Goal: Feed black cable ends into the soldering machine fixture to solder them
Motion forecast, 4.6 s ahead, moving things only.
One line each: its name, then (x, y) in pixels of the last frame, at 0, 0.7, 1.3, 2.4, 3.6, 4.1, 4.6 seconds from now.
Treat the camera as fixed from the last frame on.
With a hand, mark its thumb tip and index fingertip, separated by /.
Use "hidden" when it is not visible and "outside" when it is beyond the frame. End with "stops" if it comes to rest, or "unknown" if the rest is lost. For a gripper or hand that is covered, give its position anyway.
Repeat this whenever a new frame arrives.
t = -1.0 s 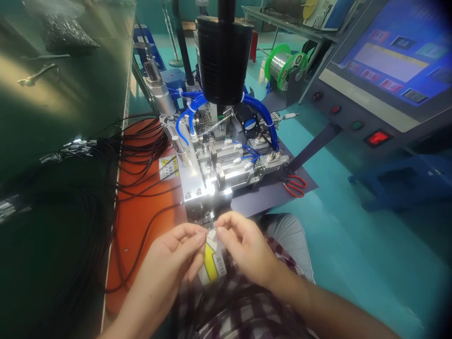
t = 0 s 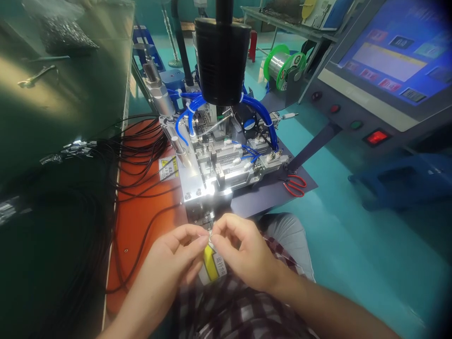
black cable with stripped end: (209, 236) (206, 237) (208, 226) (209, 218) (212, 216) stops
left hand: (216, 234)/(208, 241) (209, 232)/(204, 241) (215, 223)/(207, 237) (207, 220)/(207, 224) (197, 231)/(208, 221) (199, 231)/(209, 219) (197, 235)/(208, 219)
right hand: (215, 238)/(217, 247) (216, 239)/(216, 249) (210, 228)/(212, 235) (214, 214)/(216, 219) stops

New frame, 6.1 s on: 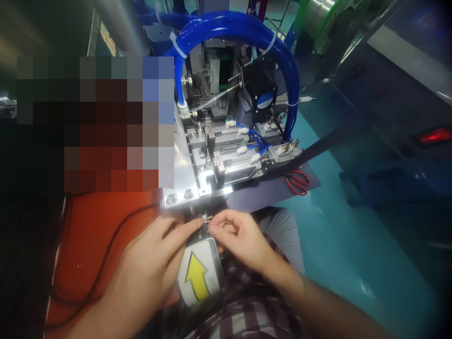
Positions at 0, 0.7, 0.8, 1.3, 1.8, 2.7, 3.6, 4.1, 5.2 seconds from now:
right hand: (207, 228)/(211, 231) (219, 219)/(217, 228) (218, 220)/(217, 226) (215, 218)/(214, 225) (213, 217)/(213, 221) (213, 217)/(213, 224) (212, 214)/(212, 222) (212, 216)/(213, 224) (209, 213)/(212, 221)

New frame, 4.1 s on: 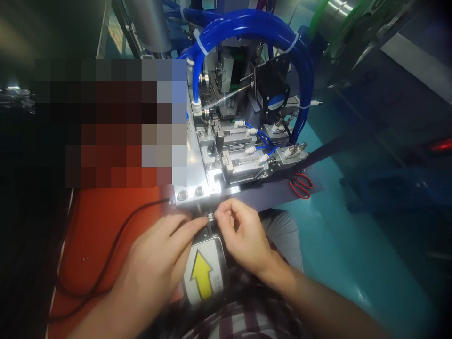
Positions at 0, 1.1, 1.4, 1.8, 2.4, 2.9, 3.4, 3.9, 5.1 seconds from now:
black cable with stripped end: (210, 218) (208, 218) (209, 218) (208, 219) (208, 219) (208, 219) (196, 225) (209, 217) (210, 217)
left hand: (188, 236)/(203, 223) (189, 235)/(201, 226) (184, 235)/(199, 223) (183, 234)/(200, 225) (180, 233)/(197, 222) (179, 232)/(197, 222) (156, 245)/(183, 230) (171, 233)/(204, 219) (172, 233)/(203, 219)
right hand: (218, 214)/(219, 222) (215, 211)/(218, 219) (221, 204)/(225, 223) (217, 210)/(221, 222) (218, 209)/(221, 225) (211, 211)/(219, 221) stops

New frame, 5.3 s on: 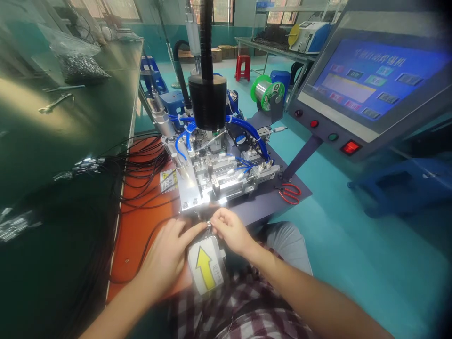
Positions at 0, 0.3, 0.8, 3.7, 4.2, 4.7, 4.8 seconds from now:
black cable with stripped end: (208, 224) (208, 225) (185, 235) (162, 208) stops
black cable with stripped end: hidden hidden hidden (114, 236) (105, 290) (129, 320) (162, 298)
left hand: (182, 237)/(203, 225) (182, 238)/(204, 225) (155, 258)/(167, 249) (155, 237)/(150, 230) outside (138, 315)/outside (156, 304)/(150, 318)

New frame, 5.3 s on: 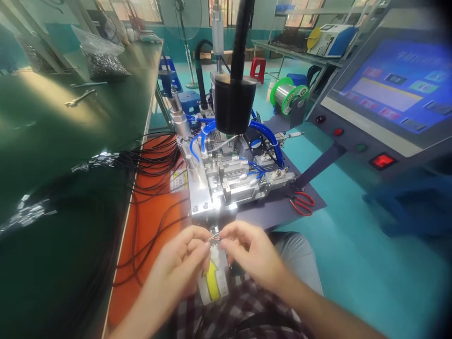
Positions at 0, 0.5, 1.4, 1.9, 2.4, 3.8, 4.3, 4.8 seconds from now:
black cable with stripped end: (213, 238) (209, 238) (211, 242) (211, 252) (214, 253) (209, 245) (211, 240) (214, 230)
left hand: (211, 241)/(211, 245) (208, 240)/(209, 235) (206, 244)/(205, 244) (211, 255)/(209, 255) (215, 252)/(210, 264) (209, 239)/(201, 262) (214, 238)/(207, 249) (207, 239)/(210, 237)
right hand: (220, 245)/(218, 242) (211, 242)/(217, 247) (213, 242)/(217, 247) (216, 249)/(219, 255) (216, 242)/(217, 252) (211, 243)/(215, 247) (215, 237)/(217, 245) (219, 228)/(224, 235)

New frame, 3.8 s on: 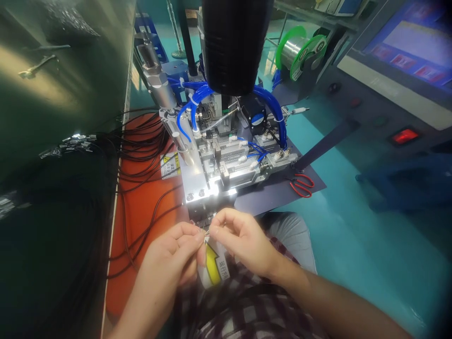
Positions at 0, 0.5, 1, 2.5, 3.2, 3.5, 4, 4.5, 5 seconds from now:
black cable with stripped end: (207, 235) (209, 230) (212, 218) (216, 216) stops
left hand: (206, 229)/(198, 252) (212, 228)/(205, 238) (204, 227)/(208, 225) (198, 232)/(213, 219) stops
right hand: (209, 233)/(214, 236) (212, 226)/(216, 234) (217, 215)/(222, 222) (221, 214)/(223, 221) (220, 215)/(221, 220) (220, 214)/(221, 219) (224, 214)/(224, 220) (220, 225)/(223, 229) (222, 219)/(223, 223)

